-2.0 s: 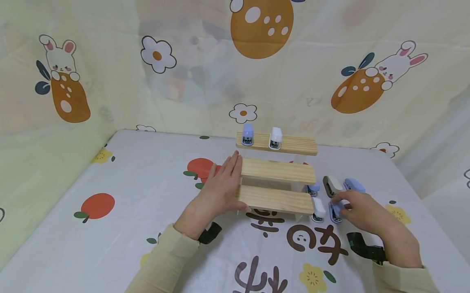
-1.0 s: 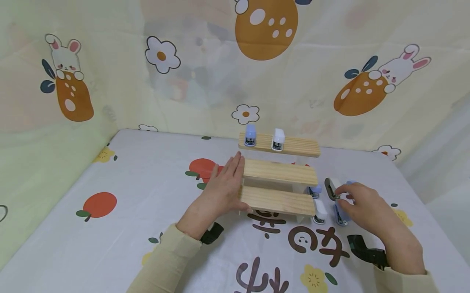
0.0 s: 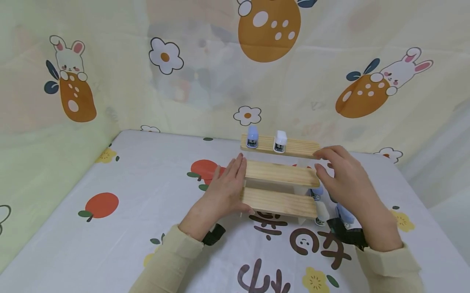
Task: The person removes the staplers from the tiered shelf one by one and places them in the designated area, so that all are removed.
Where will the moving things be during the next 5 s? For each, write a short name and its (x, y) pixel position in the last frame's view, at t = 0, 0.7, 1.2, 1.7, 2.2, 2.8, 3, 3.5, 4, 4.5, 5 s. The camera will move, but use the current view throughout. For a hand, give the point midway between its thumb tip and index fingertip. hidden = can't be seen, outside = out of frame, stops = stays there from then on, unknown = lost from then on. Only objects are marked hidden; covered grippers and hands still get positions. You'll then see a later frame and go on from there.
white mini stapler: (281, 142) (281, 142) (281, 142) (278, 142) (279, 142) (279, 142) (283, 143) (292, 145) (298, 148) (306, 155) (318, 166)
right hand: (320, 162) (287, 140) (279, 136) (278, 138) (282, 138) (283, 139) (286, 139) (292, 140) (297, 144) (304, 149) (315, 159)

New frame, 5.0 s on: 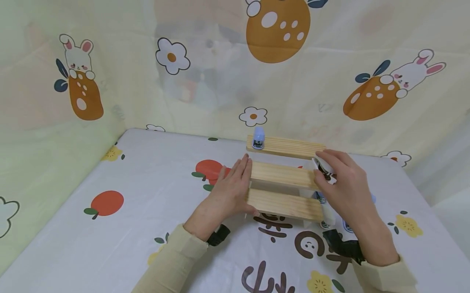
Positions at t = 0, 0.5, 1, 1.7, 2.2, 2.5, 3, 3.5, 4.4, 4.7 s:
white mini stapler: (325, 169) (336, 175) (356, 178) (376, 187) (383, 200) (379, 208) (378, 215) (376, 220) stops
right hand: (322, 162) (332, 169) (349, 174) (369, 182) (375, 194) (375, 201) (374, 205) (372, 211) stops

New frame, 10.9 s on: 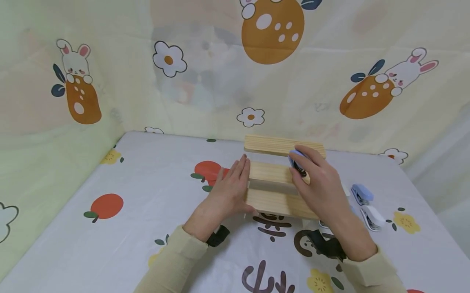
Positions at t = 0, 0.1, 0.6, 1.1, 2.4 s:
blue mini stapler: (298, 162) (303, 164) (321, 178) (334, 195) (337, 233)
right hand: (296, 162) (300, 164) (317, 177) (327, 194) (330, 231)

